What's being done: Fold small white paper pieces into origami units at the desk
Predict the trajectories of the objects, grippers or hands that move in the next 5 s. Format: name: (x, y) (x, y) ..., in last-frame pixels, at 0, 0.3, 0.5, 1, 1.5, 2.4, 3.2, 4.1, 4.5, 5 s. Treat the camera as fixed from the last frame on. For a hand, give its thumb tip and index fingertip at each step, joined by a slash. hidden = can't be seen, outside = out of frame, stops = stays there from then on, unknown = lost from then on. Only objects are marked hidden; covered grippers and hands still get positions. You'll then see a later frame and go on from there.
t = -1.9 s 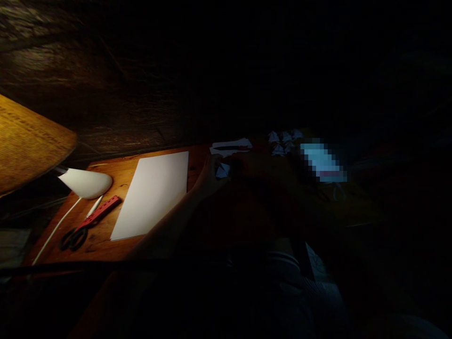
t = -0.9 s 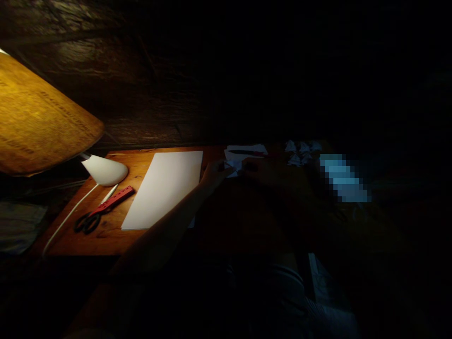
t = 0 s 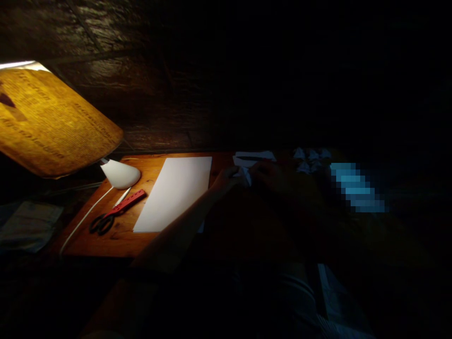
small folded white paper origami piece: (244, 175) (244, 175) (245, 176) (245, 178) (245, 183) (244, 181) (247, 177) (248, 186) stops
left hand: (246, 179)/(244, 178) (247, 176)/(244, 176) (247, 176)/(245, 176) (248, 180)/(245, 180) (247, 184)/(244, 184) (247, 183)/(244, 181) (247, 175)/(242, 176) (244, 183)/(247, 183) (244, 190)/(251, 189) (241, 187)/(250, 184)
right hand: (249, 170)/(252, 175) (249, 169)/(253, 174) (248, 171)/(251, 175) (245, 176)/(250, 178) (245, 179)/(252, 181) (247, 176)/(250, 180) (248, 170)/(251, 175) (253, 178)/(250, 177) (255, 185)/(254, 184) (258, 187)/(253, 182)

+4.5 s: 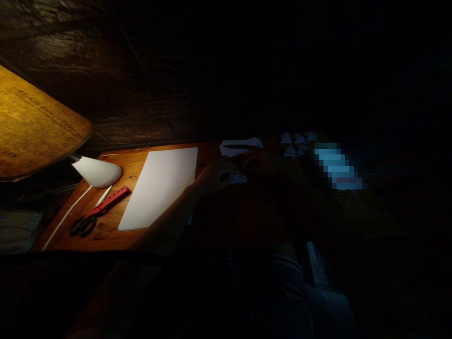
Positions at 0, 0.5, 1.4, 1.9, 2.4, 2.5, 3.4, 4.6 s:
right hand: (242, 173)/(241, 172) (246, 175)/(240, 171) (245, 174)/(240, 172) (244, 175)/(240, 173) (243, 164)/(241, 167) (243, 164)/(241, 167) (244, 165)/(240, 165) (245, 165)/(240, 162)

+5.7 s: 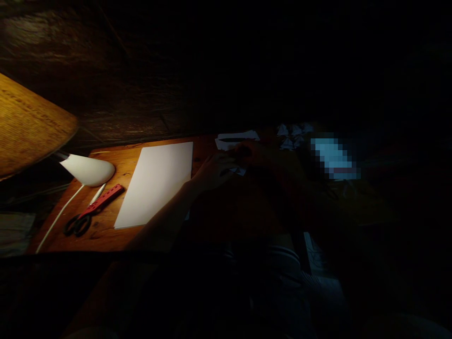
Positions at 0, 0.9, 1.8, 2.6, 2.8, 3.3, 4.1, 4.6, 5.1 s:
small folded white paper origami piece: (239, 170) (238, 170) (238, 170) (238, 171) (238, 170) (237, 169) (237, 169) (231, 166) (230, 167)

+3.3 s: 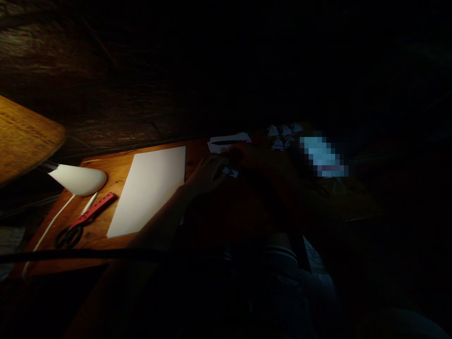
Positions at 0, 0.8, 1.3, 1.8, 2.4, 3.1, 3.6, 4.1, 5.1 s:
small folded white paper origami piece: (230, 171) (231, 172) (224, 169) (224, 170) (224, 170) (223, 170) (221, 171) (220, 170) hidden
left hand: (223, 174)/(228, 162) (225, 172)/(231, 170) (222, 172)/(227, 164) (223, 172)/(228, 170) (223, 173)/(227, 169) (224, 172)/(226, 171) (223, 172)/(224, 174) stops
right hand: (232, 162)/(227, 156) (231, 165)/(228, 156) (233, 160)/(227, 157) (233, 166)/(230, 163) (234, 166)/(231, 163) (232, 167)/(229, 164) (233, 168)/(230, 166) (234, 170)/(229, 171) (237, 172)/(228, 173)

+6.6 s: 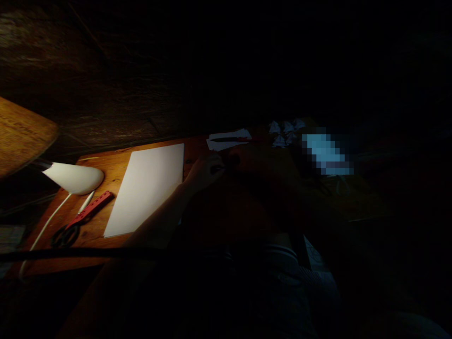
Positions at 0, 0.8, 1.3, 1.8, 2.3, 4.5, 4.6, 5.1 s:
left hand: (222, 170)/(224, 170) (223, 170)/(225, 170) (221, 172)/(227, 170) (223, 172)/(226, 171) (223, 172)/(226, 170) (225, 172)/(218, 148) (224, 171)/(219, 149) (218, 159)/(212, 154)
right hand: (233, 168)/(230, 166) (233, 168)/(229, 170) (242, 171)/(237, 173) (243, 170)/(232, 171) unknown

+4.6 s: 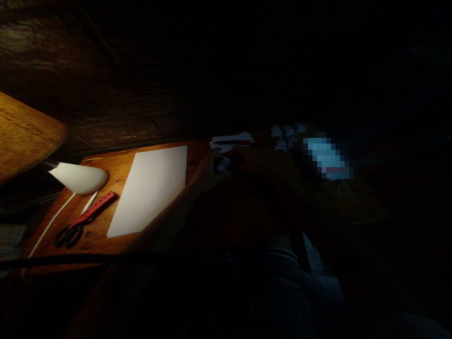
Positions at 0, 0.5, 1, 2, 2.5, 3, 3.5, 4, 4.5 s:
left hand: (226, 174)/(221, 151) (221, 161)/(215, 157) (223, 163)/(220, 164) (223, 163)/(219, 165) (223, 164)/(220, 166) (222, 167)/(220, 168) (222, 162)/(217, 165) (223, 164)/(219, 165) (220, 163)/(210, 167)
right hand: (234, 165)/(229, 159) (226, 166)/(224, 165) (224, 161)/(227, 162) (218, 163)/(226, 165) (221, 160)/(227, 163) stops

